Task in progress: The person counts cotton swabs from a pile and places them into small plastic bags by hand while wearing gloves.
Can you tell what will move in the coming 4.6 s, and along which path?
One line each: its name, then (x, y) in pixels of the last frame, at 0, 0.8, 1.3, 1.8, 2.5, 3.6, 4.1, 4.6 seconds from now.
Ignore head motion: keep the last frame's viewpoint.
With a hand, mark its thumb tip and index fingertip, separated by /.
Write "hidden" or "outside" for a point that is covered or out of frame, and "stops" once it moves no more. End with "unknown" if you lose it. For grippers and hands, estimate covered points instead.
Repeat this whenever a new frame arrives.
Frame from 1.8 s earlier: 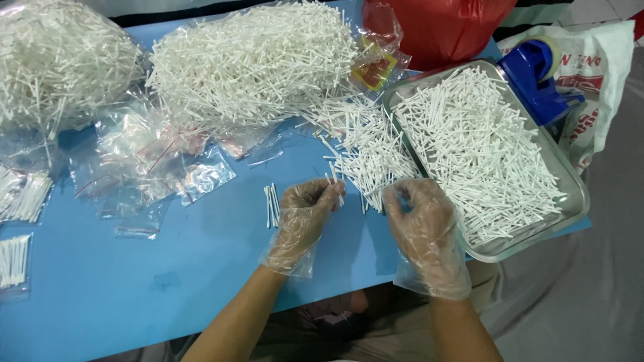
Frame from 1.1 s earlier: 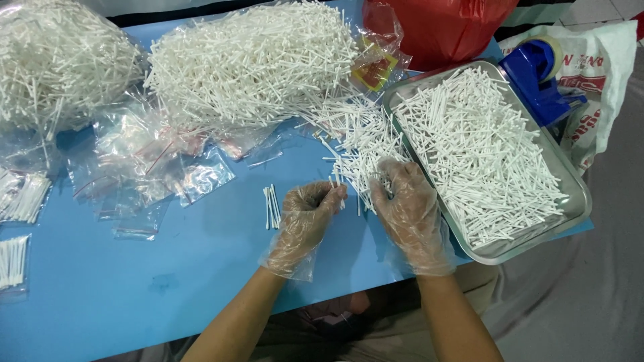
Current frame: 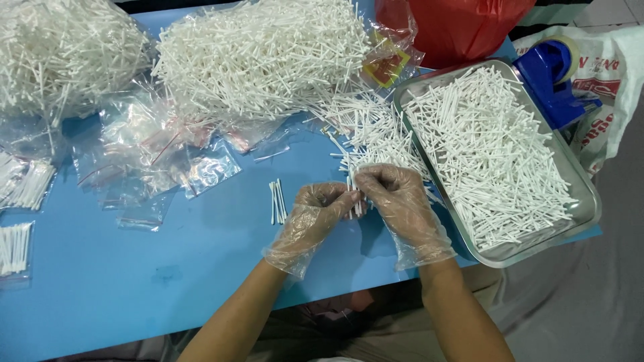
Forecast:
row of white cotton swabs: (278, 201) (278, 201) (278, 201) (278, 201) (278, 201) (278, 201) (268, 198) (258, 196)
small bunch of cotton swabs: (354, 196) (355, 194) (335, 173) (336, 174) (338, 181) (239, 190) hidden hidden
left hand: (361, 193)/(362, 204) (360, 195)/(362, 209) (338, 178)/(342, 182) (342, 177)/(346, 187) (346, 179)/(352, 186) (241, 202)/(246, 210) (264, 215)/(257, 208) (270, 213)/(256, 214)
right hand: (354, 178)/(352, 185) (350, 178)/(352, 198) (381, 177)/(380, 169) (371, 163)/(365, 166) (366, 182)/(369, 183) (296, 214)/(301, 223) (278, 208)/(285, 217) (272, 201)/(280, 215)

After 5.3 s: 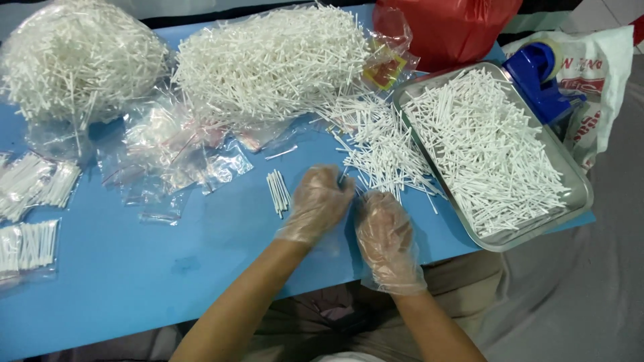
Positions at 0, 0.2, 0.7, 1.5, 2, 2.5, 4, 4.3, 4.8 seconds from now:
small bunch of cotton swabs: hidden hidden hidden (360, 183) (355, 181) (346, 170) (357, 180) (358, 180) (355, 185)
left hand: (355, 179)/(341, 186) (350, 172)/(343, 178) (341, 174)/(344, 172) (357, 177)/(361, 179) (362, 174)/(362, 177) (349, 166)/(350, 168) (354, 170)/(354, 173) (356, 178)/(361, 184) (362, 185)/(364, 189)
right hand: (368, 204)/(367, 206) (385, 199)/(383, 199) (389, 191)/(385, 188) (377, 176)/(369, 192) (364, 179)/(361, 190) (376, 195)/(379, 197) (358, 168)/(361, 177) (356, 168)/(357, 179) (356, 173)/(351, 158)

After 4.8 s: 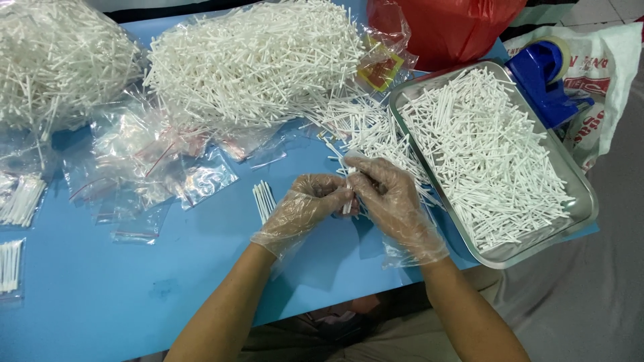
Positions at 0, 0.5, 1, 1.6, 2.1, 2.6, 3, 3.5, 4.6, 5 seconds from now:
small bunch of cotton swabs: (349, 191) (315, 158) (325, 167) (332, 173) (306, 154) (323, 162) (330, 165) (309, 161) hidden hidden
left hand: (357, 191)/(359, 194) (317, 158)/(324, 163) (329, 167)/(335, 169) (341, 171)/(339, 172) (308, 158)/(317, 163) (324, 163)/(325, 166) (330, 167)/(331, 164) (311, 168)/(315, 170) (251, 211)/(248, 199) (320, 207)/(322, 199)
right hand: (351, 177)/(345, 161) (355, 204)/(350, 201) (339, 180)/(339, 189) (339, 177)/(337, 182) (323, 184)/(344, 183) (335, 172)/(335, 183) (333, 174)/(335, 184) (329, 182)/(328, 192) (310, 222)/(316, 217) (379, 238)/(379, 225)

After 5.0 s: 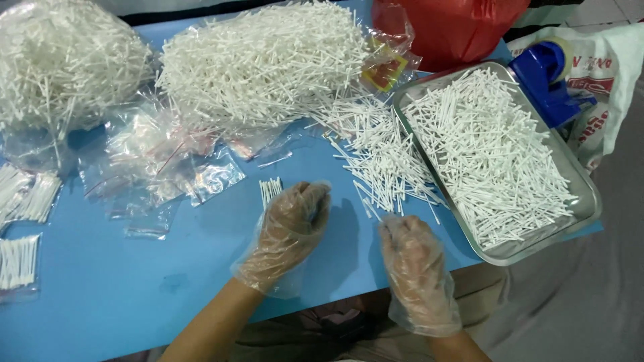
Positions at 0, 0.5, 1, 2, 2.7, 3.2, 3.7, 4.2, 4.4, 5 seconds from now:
small bunch of cotton swabs: hidden (373, 204) (355, 198) (348, 192) (332, 173) (329, 172) (321, 167) (333, 176) (335, 174) (333, 180)
left hand: (326, 199)/(329, 191) (336, 187)/(345, 177) (345, 214)/(354, 215) (346, 200)/(350, 197) (340, 185)/(343, 185) (334, 183)/(340, 186) (323, 175)/(330, 178) (338, 184)/(341, 185) (342, 185)/(346, 184) (340, 185)/(342, 189)
right hand: (383, 231)/(383, 219) (394, 223)/(389, 218) (359, 195)/(354, 182) (350, 187)/(354, 187) (338, 193)/(340, 202) (353, 217)/(361, 213) (366, 204)/(363, 202) (352, 194)/(350, 192) (345, 196)/(340, 203) (342, 200)/(342, 202)

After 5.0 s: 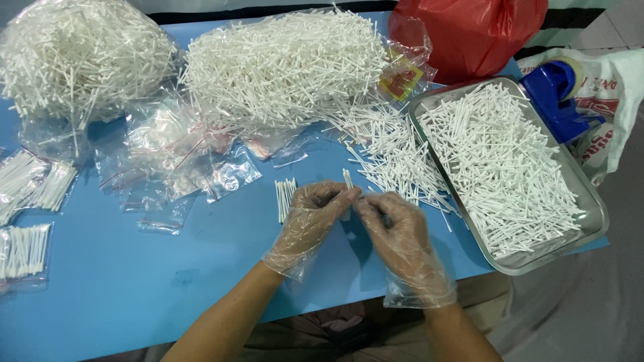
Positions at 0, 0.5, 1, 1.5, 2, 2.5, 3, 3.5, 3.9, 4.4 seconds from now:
small bunch of cotton swabs: (349, 185) (344, 186) (346, 188) (347, 188) (343, 186) (353, 193) (353, 188) (339, 184) (263, 190) hidden
left hand: (357, 190)/(358, 195) (348, 184)/(348, 191) (351, 188)/(351, 194) (356, 190)/(356, 192) (347, 184)/(353, 190) (360, 191)/(364, 198) (359, 190)/(359, 200) (347, 185)/(350, 187) (265, 199)/(266, 195) (269, 200)/(272, 212)
right hand: (358, 206)/(357, 208) (381, 199)/(384, 193) (365, 187)/(369, 185) (350, 197)/(352, 196) (369, 210)/(370, 210) (358, 192)/(361, 198) (358, 201)/(360, 215) (352, 191)/(352, 202) (310, 195)/(315, 206) (301, 188)/(309, 206)

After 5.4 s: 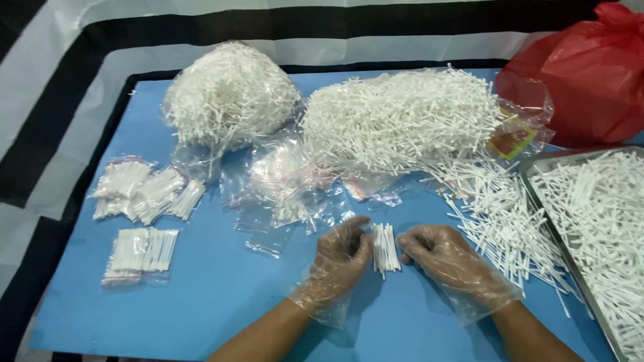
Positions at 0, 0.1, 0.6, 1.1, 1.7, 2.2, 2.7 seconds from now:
small clear plastic zip bag: hidden hidden hidden (282, 193) (283, 201) (399, 194) (386, 195)
left hand: (370, 241)/(369, 220) (361, 234)/(364, 218) (308, 198)/(288, 176) (289, 184)/(291, 183) (291, 185)/(291, 185) (411, 214)/(412, 210) (392, 217)/(390, 216)
right hand: (402, 244)/(405, 260) (407, 235)/(406, 256) (405, 234)/(406, 235) (408, 232)/(417, 248) (410, 233)/(414, 241) (407, 207)/(404, 221) (393, 210)/(390, 217)

